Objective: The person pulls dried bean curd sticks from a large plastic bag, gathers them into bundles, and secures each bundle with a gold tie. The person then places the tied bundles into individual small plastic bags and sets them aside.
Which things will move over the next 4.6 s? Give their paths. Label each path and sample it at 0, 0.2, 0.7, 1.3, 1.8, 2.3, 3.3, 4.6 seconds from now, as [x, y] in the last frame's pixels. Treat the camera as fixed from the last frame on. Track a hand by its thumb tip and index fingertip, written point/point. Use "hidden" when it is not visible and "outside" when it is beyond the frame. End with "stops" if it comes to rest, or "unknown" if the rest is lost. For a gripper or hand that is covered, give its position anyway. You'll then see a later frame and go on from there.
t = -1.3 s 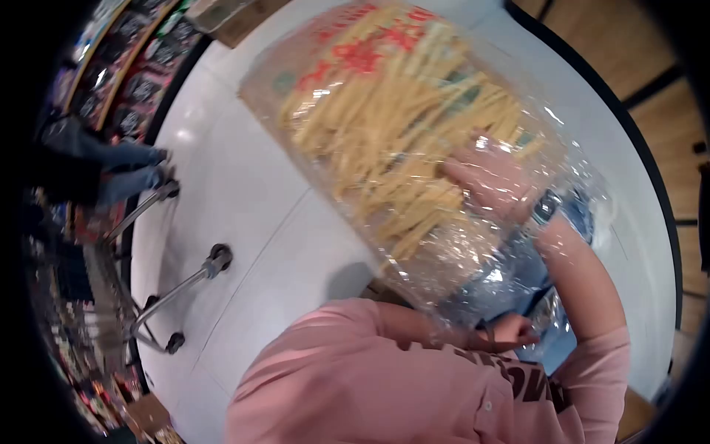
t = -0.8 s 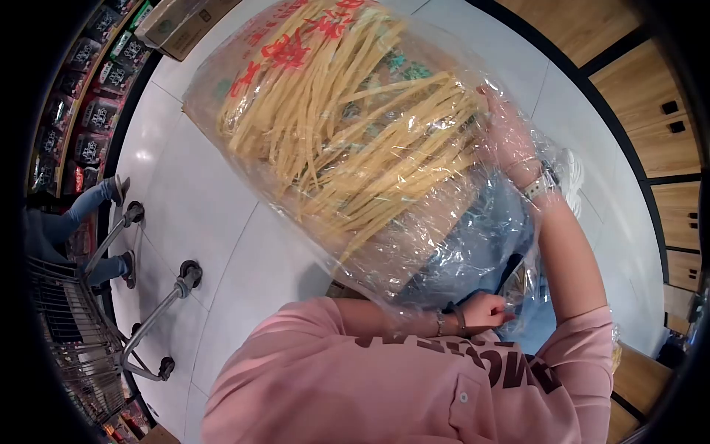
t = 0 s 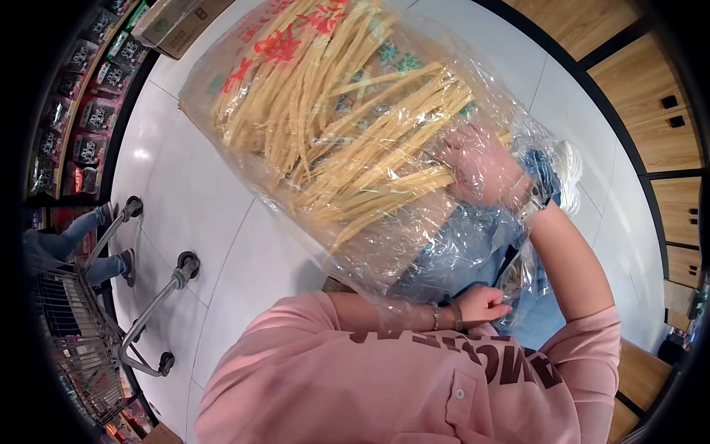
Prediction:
bundle of dried bean curd sticks: [416, 184] [438, 182] [535, 254] [660, 341] [665, 323] [675, 325] [671, 279] [665, 277]
small clear plastic bag: [521, 283] [523, 280] [532, 288] [568, 295] [600, 286] [597, 286] [599, 299] [588, 290]
left hand: [508, 310]/[489, 308] [509, 312]/[487, 310] [517, 287]/[510, 281] [597, 272]/[596, 259] [616, 252]/[618, 250] [637, 233]/[637, 233] [628, 279]/[646, 252] [647, 262]/[651, 250]
right hand: [458, 178]/[441, 156] [472, 188]/[464, 164] [567, 270]/[574, 262] [659, 338]/[658, 323] [676, 315]/[672, 304] unknown

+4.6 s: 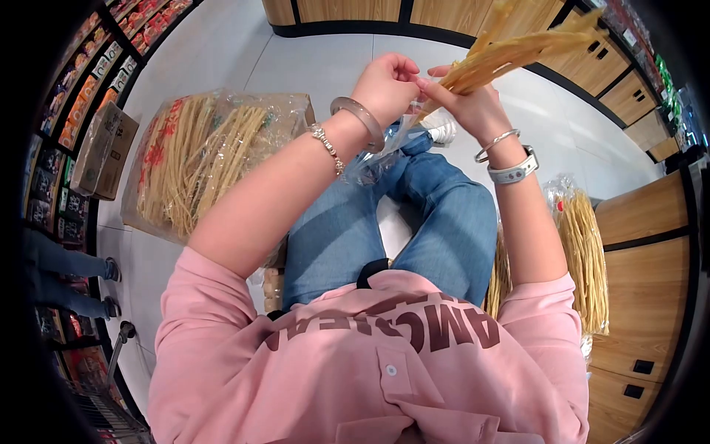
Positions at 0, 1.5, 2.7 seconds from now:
bundle of dried bean curd sticks: [475, 72] [339, 206] [328, 204]
small clear plastic bag: [383, 155] [350, 207] [336, 204]
left hand: [421, 84]/[416, 73] [384, 239]/[387, 239] [363, 248]/[364, 244]
right hand: [417, 85]/[432, 80] [268, 135]/[236, 122] [258, 148]/[249, 136]

